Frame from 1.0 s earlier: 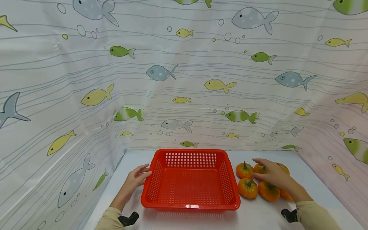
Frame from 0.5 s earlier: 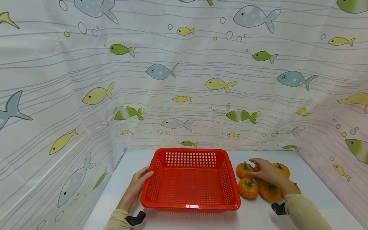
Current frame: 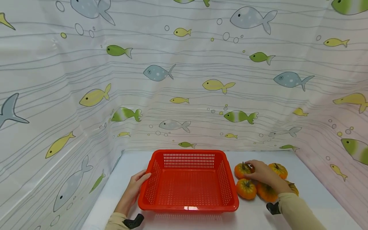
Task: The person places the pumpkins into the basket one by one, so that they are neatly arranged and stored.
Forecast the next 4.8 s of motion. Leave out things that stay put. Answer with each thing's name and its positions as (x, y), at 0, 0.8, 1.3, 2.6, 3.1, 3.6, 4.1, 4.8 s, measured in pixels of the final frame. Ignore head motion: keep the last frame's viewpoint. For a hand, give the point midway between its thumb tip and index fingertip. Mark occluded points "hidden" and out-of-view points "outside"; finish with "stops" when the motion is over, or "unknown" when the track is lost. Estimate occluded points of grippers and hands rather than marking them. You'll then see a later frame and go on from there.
small orange pumpkin: (243, 171) (243, 170) (244, 164) (216, 158) (198, 161) (185, 167) (176, 172) (170, 174)
right hand: (241, 172) (239, 170) (239, 163) (211, 158) (194, 163) (180, 168) (170, 173) (167, 174)

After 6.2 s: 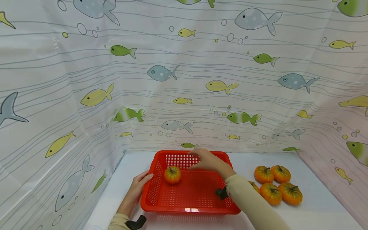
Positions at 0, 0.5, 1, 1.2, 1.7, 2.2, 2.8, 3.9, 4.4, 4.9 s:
small orange pumpkin: (264, 174) (264, 174) (264, 174) (264, 174) (264, 174) (263, 174) (263, 175) (259, 169) (254, 166) (245, 163)
right hand: (185, 162) (207, 155) (233, 158) (241, 161) (256, 170) (259, 173) (259, 174) (255, 170) (249, 166) (240, 163)

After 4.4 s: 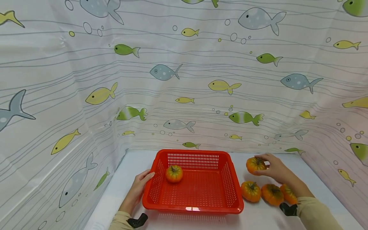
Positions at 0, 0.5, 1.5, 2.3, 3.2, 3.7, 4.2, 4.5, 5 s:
small orange pumpkin: (256, 166) (247, 163) (220, 163) (205, 164) (196, 170) (193, 172) stops
right hand: (251, 166) (242, 162) (215, 164) (201, 166) (190, 172) (187, 172) (186, 173) (186, 173) (190, 168)

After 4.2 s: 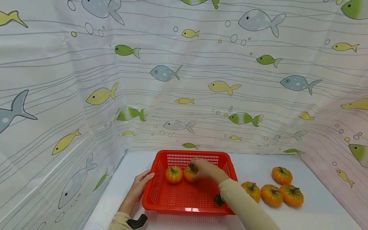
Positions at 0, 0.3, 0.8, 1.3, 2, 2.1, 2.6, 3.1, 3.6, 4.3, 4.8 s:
right hand: (186, 174) (186, 174) (190, 169) (201, 163) (227, 157) (231, 158) (253, 161) (275, 167) (278, 173) (278, 175) (274, 173)

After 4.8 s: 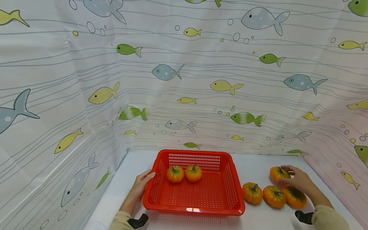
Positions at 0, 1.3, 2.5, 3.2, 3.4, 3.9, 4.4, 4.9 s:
small orange pumpkin: (280, 175) (255, 165) (224, 162) (214, 166) (213, 168) (211, 173) stops
right hand: (277, 174) (252, 164) (221, 163) (210, 167) (209, 168) (207, 174) stops

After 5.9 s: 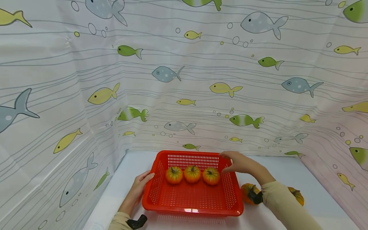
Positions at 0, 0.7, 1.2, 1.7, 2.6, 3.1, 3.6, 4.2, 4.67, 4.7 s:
small orange pumpkin: (250, 194) (250, 194) (250, 194) (251, 193) (251, 190) (250, 183) (249, 175) (231, 175) (213, 179) (212, 179)
right hand: (217, 165) (234, 173) (243, 188) (245, 192) (245, 189) (246, 183) (245, 174) (227, 174) (208, 179) (207, 180)

